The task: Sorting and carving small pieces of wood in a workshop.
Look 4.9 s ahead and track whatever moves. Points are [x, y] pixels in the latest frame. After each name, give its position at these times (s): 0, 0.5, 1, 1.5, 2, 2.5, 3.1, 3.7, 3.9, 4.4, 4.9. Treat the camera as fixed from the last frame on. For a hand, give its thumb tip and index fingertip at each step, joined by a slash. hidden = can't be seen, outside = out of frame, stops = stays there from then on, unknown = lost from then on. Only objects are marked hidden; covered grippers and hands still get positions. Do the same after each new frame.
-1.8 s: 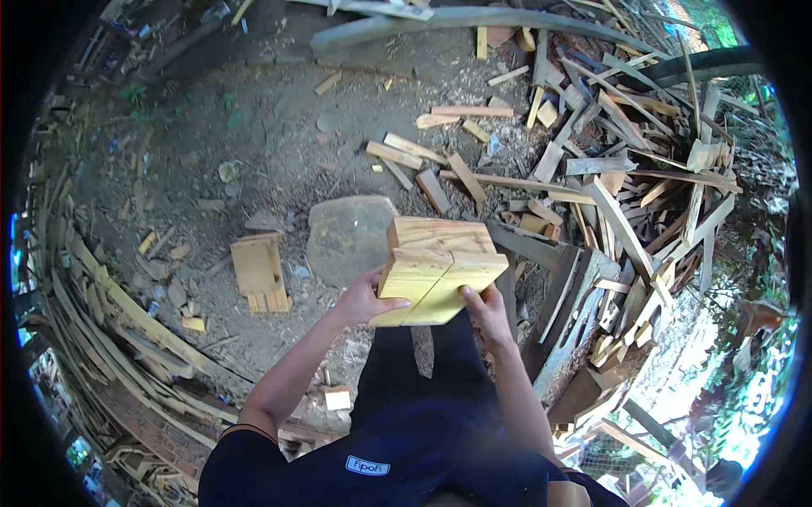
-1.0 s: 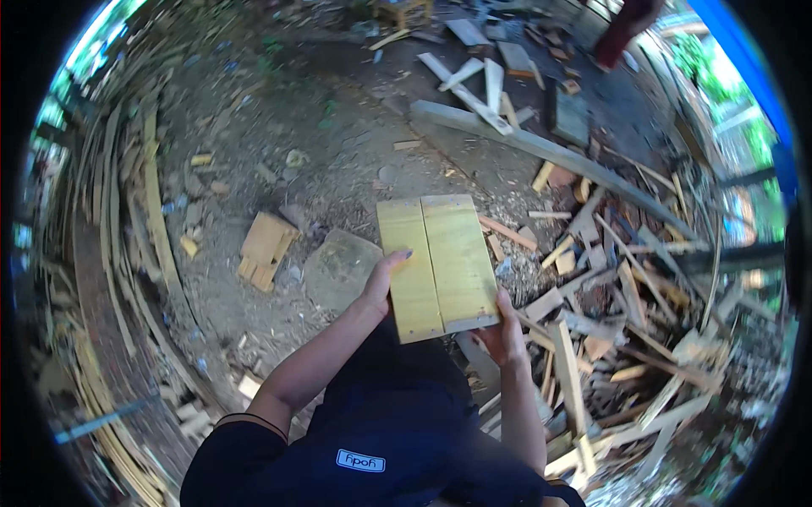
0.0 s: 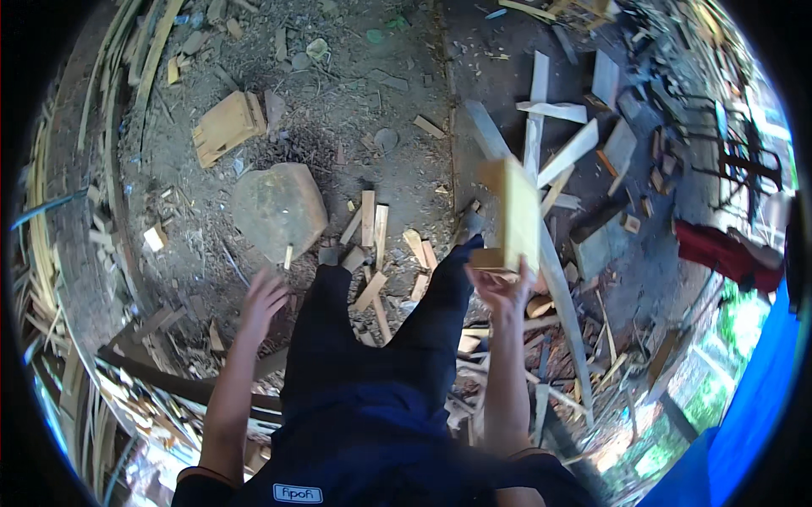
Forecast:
small yellow wooden stool: [510, 215] [619, 254] [604, 236] stops
long metal file blade: hidden hidden hidden hidden [233, 465] [233, 465] [233, 465] [233, 465] [233, 465] [238, 468] [218, 455]
left hand: [264, 291]/[264, 275] [303, 396]/[295, 396] [421, 291]/[413, 281] [324, 368]/[320, 358] [298, 393]/[297, 384] [282, 403]/[279, 397] [164, 382]/[161, 376] [213, 416]/[217, 413] [219, 434]/[222, 427] [234, 446]/[235, 440] [235, 447]/[236, 441]
right hand: [526, 261]/[495, 261] [611, 257]/[605, 254] [577, 252]/[570, 248] [571, 247]/[567, 246] [223, 353]/[212, 346] [286, 244]/[286, 238] [185, 238]/[189, 237] [172, 368]/[175, 368] [190, 437]/[194, 440] [216, 451]/[222, 458] [200, 438]/[203, 434]

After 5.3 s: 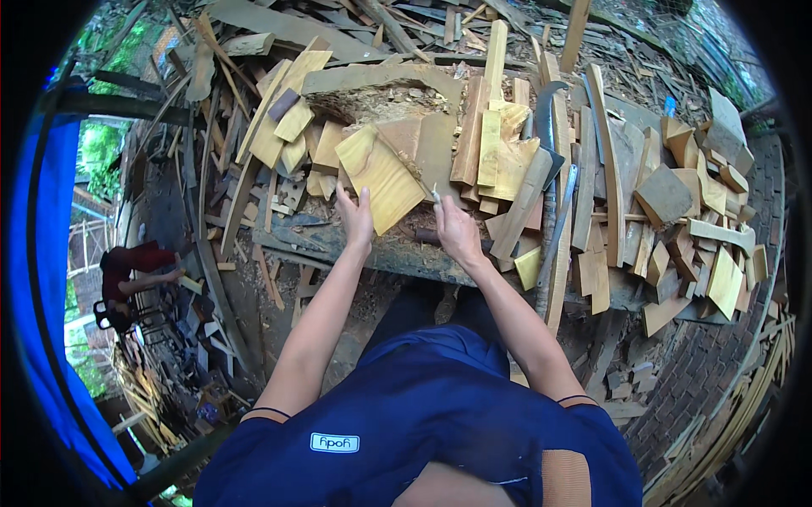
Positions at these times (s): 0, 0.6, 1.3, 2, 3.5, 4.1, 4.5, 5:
flat yellow wooden board: [378, 179] [383, 175] [382, 178] [385, 168] [396, 166] stops
long metal file blade: [410, 169] [407, 173] [413, 179] [414, 165] [426, 178] [423, 166] [425, 171] [433, 196]
left hand: [367, 190]/[342, 182] [410, 185]/[374, 155] [412, 199]/[368, 161] [403, 216]/[402, 167] [394, 138]/[382, 119] unknown
right hand: [438, 208]/[445, 208] [437, 222]/[444, 221] [435, 228]/[442, 226] [441, 211]/[449, 209] [438, 228]/[445, 227] [442, 229]/[448, 225] [442, 232]/[448, 227] [445, 242]/[451, 236]

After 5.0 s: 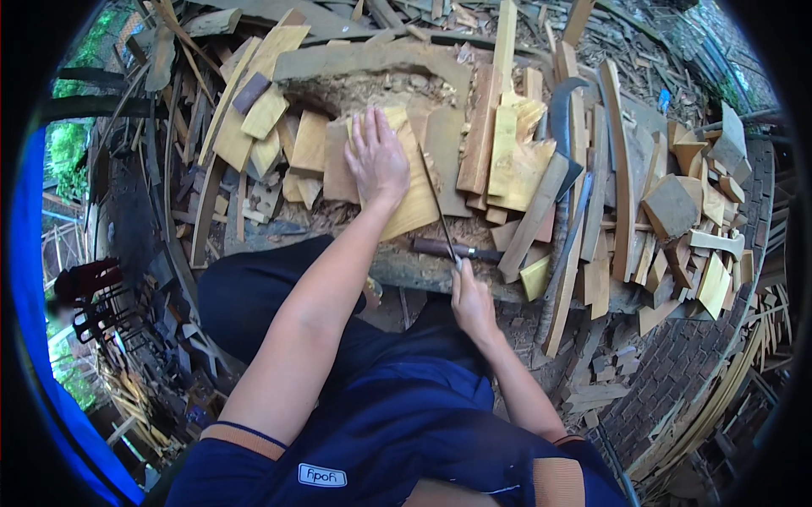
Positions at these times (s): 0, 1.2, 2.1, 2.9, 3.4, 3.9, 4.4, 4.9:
long metal file blade: [438, 207] [431, 202] [434, 200] [439, 204] [431, 176] [423, 161] [430, 167] [437, 189]
right hand: [450, 259]/[455, 250] [444, 254]/[451, 247] [446, 252]/[452, 248] [449, 250]/[454, 243] [450, 244]/[454, 237] [447, 235]/[451, 227] [447, 240]/[451, 233] [449, 246]/[453, 242]

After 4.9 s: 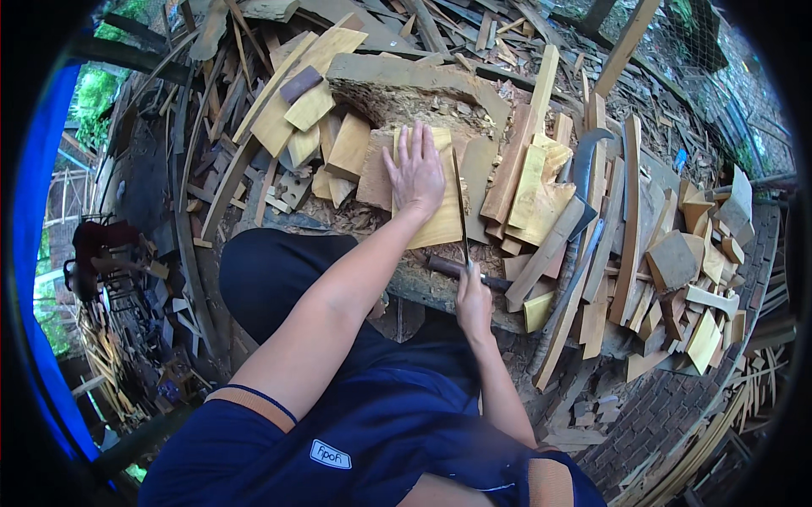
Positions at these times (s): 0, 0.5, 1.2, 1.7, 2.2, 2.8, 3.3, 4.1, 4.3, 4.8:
flat yellow wooden board: [428, 188] [428, 188] [428, 188] [428, 188] [428, 188] [428, 188] [428, 188] [428, 188] [416, 174] [396, 166]
long metal file blade: [462, 212] [467, 216] [464, 199] [472, 224] [467, 211] [455, 187] [458, 217] [466, 202] [462, 194] [439, 175]
left hand: [436, 154]/[424, 126] [436, 154]/[422, 126] [437, 152]/[422, 125] [437, 153]/[423, 125] [436, 152]/[422, 124] [430, 152]/[418, 125] [429, 151]/[417, 123] [427, 160]/[407, 129] [403, 198]/[374, 176] [407, 201]/[374, 187]
right hand: [463, 267]/[468, 264] [468, 268]/[472, 265] [468, 262]/[471, 261] [470, 271]/[474, 267] [468, 272]/[474, 264] [463, 258]/[469, 254] [461, 270]/[467, 267] [468, 265]/[475, 261] [465, 253]/[472, 246] [459, 229]/[466, 218]

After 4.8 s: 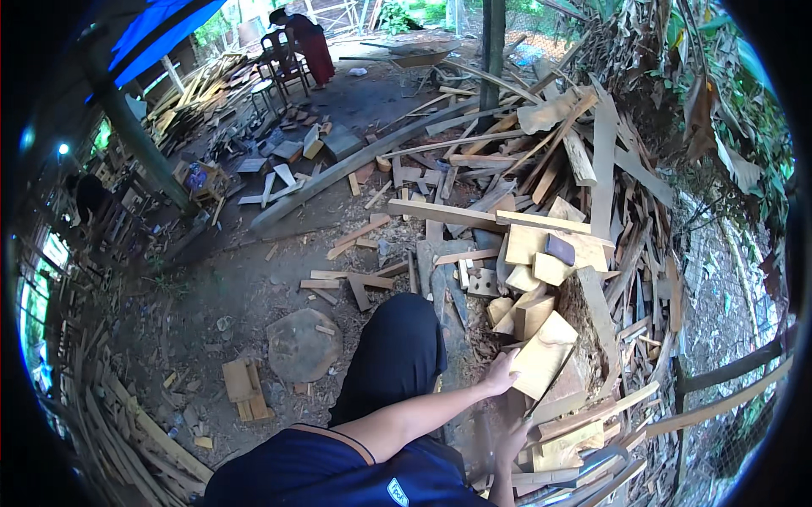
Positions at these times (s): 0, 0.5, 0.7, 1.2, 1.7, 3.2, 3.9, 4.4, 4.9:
long metal file blade: [548, 384] [549, 383] [553, 392] [547, 396] [542, 397] [534, 417] [480, 382] [398, 361] [516, 400]
left hand: [517, 374]/[515, 346] [526, 368]/[527, 337] [530, 377]/[535, 346] [530, 376]/[539, 347] [557, 380]/[569, 359] [546, 373]/[566, 356] [390, 391]/[404, 372] [371, 391]/[381, 372] [460, 406]/[461, 384]
right hand: [520, 418]/[527, 417] [523, 420]/[528, 417] [523, 426]/[514, 426] [518, 426]/[508, 427] [510, 428]/[510, 428] [500, 446]/[503, 445] [463, 400]/[471, 399] [394, 390]/[398, 395] [496, 439]/[501, 432]

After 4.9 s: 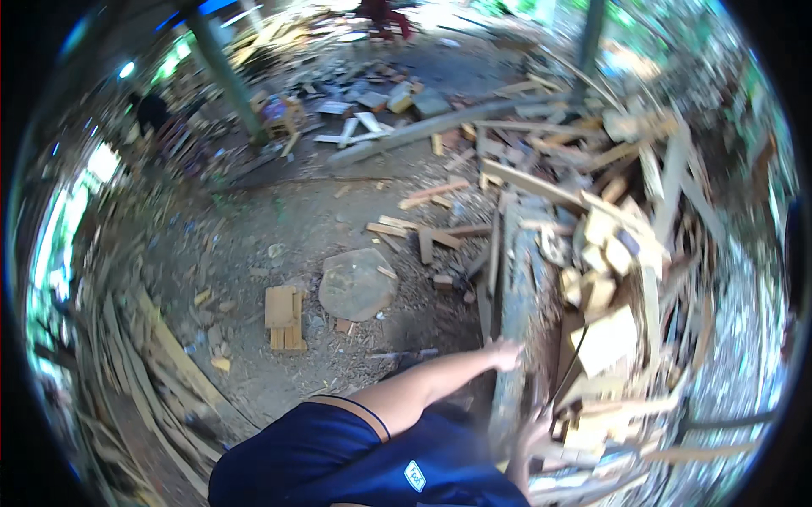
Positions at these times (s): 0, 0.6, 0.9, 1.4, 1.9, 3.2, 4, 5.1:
flat yellow wooden board: [605, 341] [605, 341] [604, 342] [608, 360] stops
long metal file blade: [567, 369] [571, 425] [565, 427] [576, 403] [586, 383] [584, 387] [580, 386] [603, 389]
left hand: [518, 363]/[521, 343] [576, 334]/[566, 336] [573, 334]/[567, 339] [578, 352]/[569, 359] [623, 360]/[632, 355] [617, 363]/[631, 354] [616, 362]/[629, 353] [614, 372]/[629, 358]
right hand: [541, 403]/[545, 399] [532, 446]/[522, 449] [527, 436]/[516, 438] [536, 410]/[529, 410] [555, 388]/[552, 394] [562, 392]/[561, 396] [554, 392]/[552, 396] [563, 401]/[561, 405]

